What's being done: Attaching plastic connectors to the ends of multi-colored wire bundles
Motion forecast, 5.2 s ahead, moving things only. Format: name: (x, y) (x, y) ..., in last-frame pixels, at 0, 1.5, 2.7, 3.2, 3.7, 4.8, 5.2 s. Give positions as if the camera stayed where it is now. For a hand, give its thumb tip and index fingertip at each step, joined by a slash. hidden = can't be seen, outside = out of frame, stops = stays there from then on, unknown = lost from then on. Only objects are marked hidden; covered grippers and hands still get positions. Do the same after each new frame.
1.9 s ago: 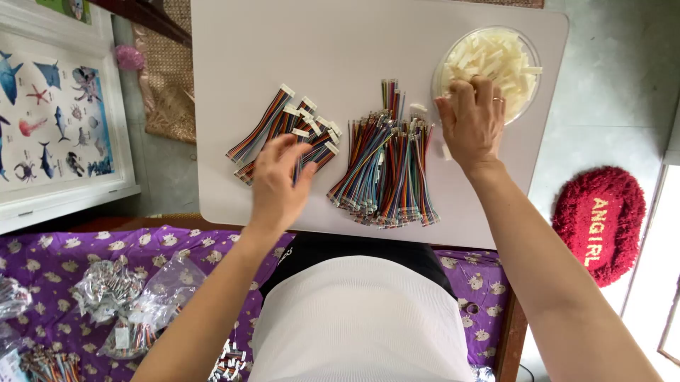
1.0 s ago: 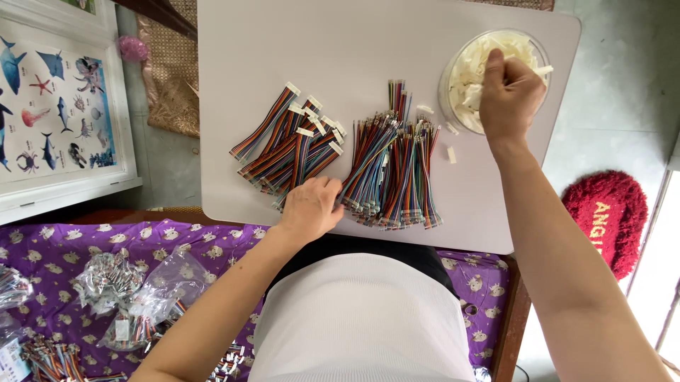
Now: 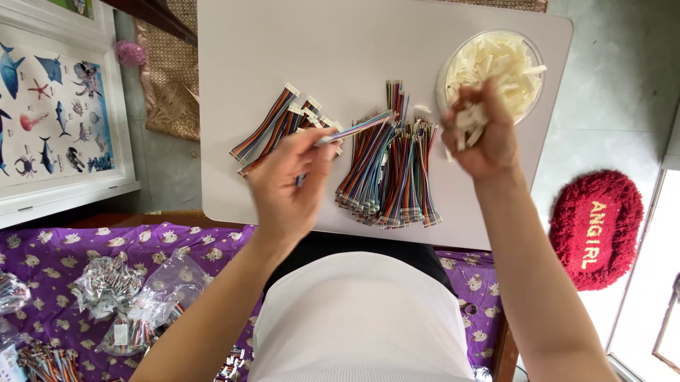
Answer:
handful of white plastic connectors: (470, 121) hidden (434, 203) (429, 181) (435, 190) (428, 192) (423, 193)
multi-colored wire bundle: (354, 129) (356, 159) (362, 215) (388, 177) (369, 218) (355, 218) (350, 219)
left hand: (330, 150)/(331, 135) (344, 109)/(360, 111) (401, 188)/(402, 200) (394, 190)/(395, 197) (404, 194)/(409, 197) (391, 191)/(397, 193) (392, 186)/(394, 194)
right hand: (492, 80)/(463, 89) (378, 222)/(388, 241) (414, 166)/(403, 169) (394, 178)/(394, 173) (399, 168)/(385, 165) (401, 161)/(387, 167) (400, 160)/(391, 168)

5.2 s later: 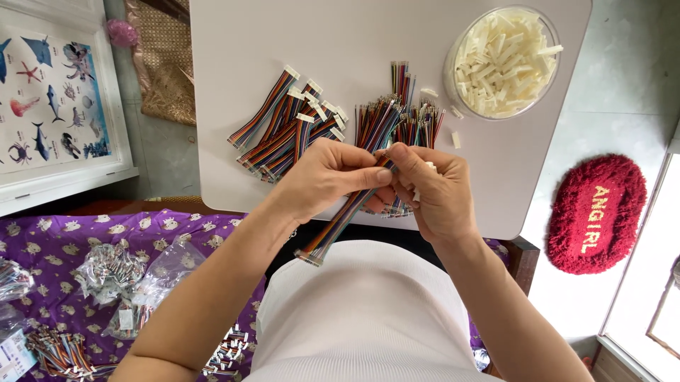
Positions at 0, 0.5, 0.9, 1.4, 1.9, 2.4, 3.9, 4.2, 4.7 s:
handful of white plastic connectors: (423, 183) (419, 186) (418, 192) (416, 204) (430, 195) (439, 201) (436, 208) stops
multi-colored wire bundle: (346, 210) (343, 206) (339, 198) (339, 207) (347, 206) (330, 207) stops
white plastic connector: hidden hidden (398, 169) (387, 180) (394, 188) (393, 194) (391, 198) stops
left hand: (390, 176)/(392, 184) (388, 173)/(391, 179) (374, 178)/(380, 184) (377, 192)/(385, 199) (387, 199)/(389, 208) (378, 208)/(380, 212) stops
right hand: (399, 147)/(390, 156) (399, 146)/(385, 154) (405, 169)/(385, 148) (389, 185)/(378, 171) (398, 196)/(390, 175) (401, 199)/(393, 179) (401, 203)/(390, 184) stops

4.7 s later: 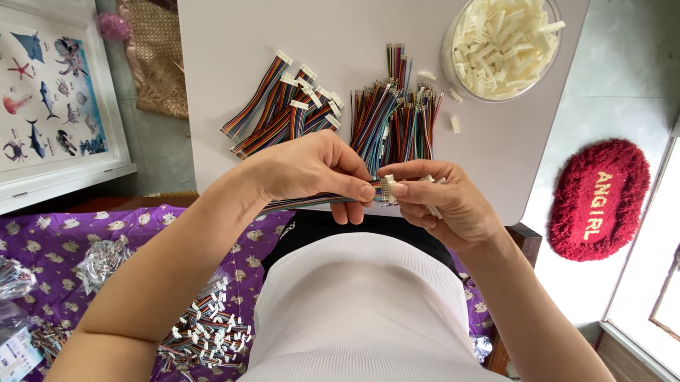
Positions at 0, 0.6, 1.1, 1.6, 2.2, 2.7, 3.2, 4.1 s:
handful of white plastic connectors: (432, 197) (432, 197) (435, 188) (425, 192) (421, 195) (425, 187) (416, 183) (421, 193)
multi-colored wire bundle: (322, 198) (321, 200) (324, 203) (339, 203) (360, 191) (353, 182) (343, 179) (288, 137)
white plastic connector: (389, 189) (390, 190) (390, 189) (385, 190) (383, 191) (386, 180) (373, 177) (314, 101)
left hand: (372, 198)/(372, 203) (372, 201)/(376, 205) (373, 201)/(378, 203) (374, 199)/(379, 204) (373, 195)/(374, 208) (371, 187)/(357, 199) (362, 179)/(362, 193) (363, 161)/(351, 163)
right hand: (398, 193)/(386, 172) (397, 194)/(388, 174) (396, 192)/(391, 174) (385, 194)/(385, 178) (379, 193)/(380, 179) (382, 181)/(384, 167) (379, 178)/(379, 168) (408, 154)/(392, 163)

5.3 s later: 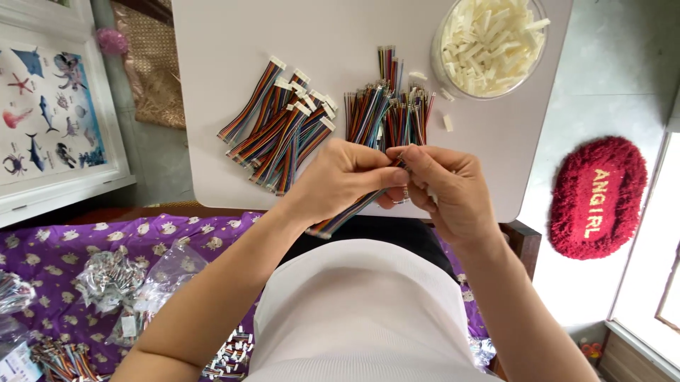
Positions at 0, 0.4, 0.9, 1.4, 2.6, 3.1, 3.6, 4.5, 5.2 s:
handful of white plastic connectors: (430, 194) (431, 194) (432, 194) (425, 176) (460, 202) (451, 205) (459, 202) (461, 181) (453, 175)
multi-colored wire bundle: (358, 203) (364, 195) (353, 187) (355, 198) (355, 207) (345, 204) (351, 200) (382, 192) (380, 176)
white plastic connector: hidden hidden (403, 175) (394, 182) (413, 192) (408, 191) (410, 190) (422, 180) (418, 173)
left hand: (406, 179)/(406, 184) (398, 176)/(402, 178) (384, 175)/(388, 179) (389, 208)/(393, 208) (405, 208)/(401, 210) (395, 204)/(393, 208) (399, 203)/(398, 204) (417, 190)/(417, 200) (411, 179)/(401, 197)
right hand: (409, 146)/(395, 150) (408, 146)/(391, 153) (410, 174)/(396, 153) (396, 189)/(388, 164) (423, 195)/(413, 176) (417, 195)/(406, 174) (421, 195)/(411, 175) (426, 184)/(424, 170) (418, 178)/(417, 166)

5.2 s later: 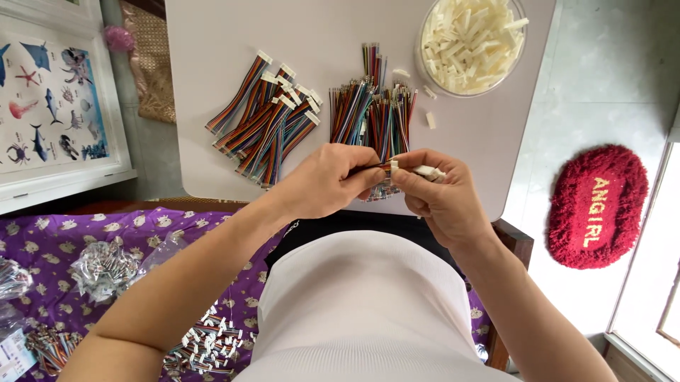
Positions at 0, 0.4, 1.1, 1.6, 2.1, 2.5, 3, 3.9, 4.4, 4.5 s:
handful of white plastic connectors: (428, 173) (423, 172) (428, 182) (428, 182) (427, 180) (421, 173) (412, 177) hidden hidden hidden
multi-colored wire bundle: (356, 172) (353, 164) (352, 173) (353, 174) (351, 171) (342, 170) (284, 133) stops
multi-colored wire bundle: hidden hidden hidden hidden hidden (357, 108) (354, 121) (359, 136) (353, 184) (353, 183)
white plastic connector: (394, 171) (388, 166) (390, 171) (390, 170) (389, 169) (378, 166) hidden hidden (326, 114) (326, 114)
left hand: (383, 174)/(373, 193) (376, 171)/(369, 181) (371, 153)/(372, 162) (375, 163)/(369, 168) (372, 165)/(368, 168) (368, 157)/(369, 163) (341, 152)/(333, 150) (366, 95)/(380, 98) (399, 157)/(402, 161) (397, 151)/(404, 155)
right hand: (394, 175)/(394, 163) (388, 170)/(389, 160) (394, 173)/(389, 162) (392, 173)/(386, 161) (394, 173)/(387, 160) (384, 172)/(378, 161) (388, 146)/(379, 150) (364, 197)/(358, 195) (401, 124)/(392, 133) (409, 117)/(400, 151)

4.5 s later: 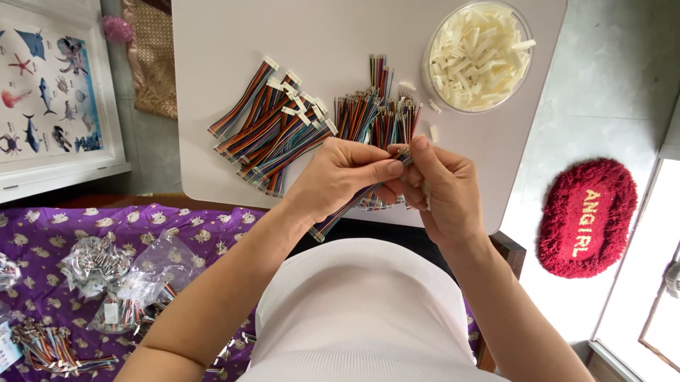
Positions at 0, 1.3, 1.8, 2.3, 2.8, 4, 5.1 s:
handful of white plastic connectors: hidden (419, 200) (417, 202) (421, 199) (423, 192) (437, 200) (423, 193)
multi-colored wire bundle: (357, 197) (350, 199) (363, 190) (346, 203) (355, 200) (341, 200) (343, 204)
white plastic connector: hidden hidden hidden (391, 177) (392, 179) (394, 191) (387, 196)
left hand: (402, 167)/(408, 172) (390, 174)/(394, 176) (390, 173)/(396, 175) (384, 192)/(390, 193) (383, 198)/(390, 195) (382, 202)/(382, 201) (371, 209)/(379, 203)
right hand: (415, 134)/(404, 167) (405, 146)/(399, 175) (399, 147)/(387, 166) (400, 177)/(381, 144) (398, 176)/(389, 149) (404, 197)/(392, 176) (392, 198)/(387, 185)

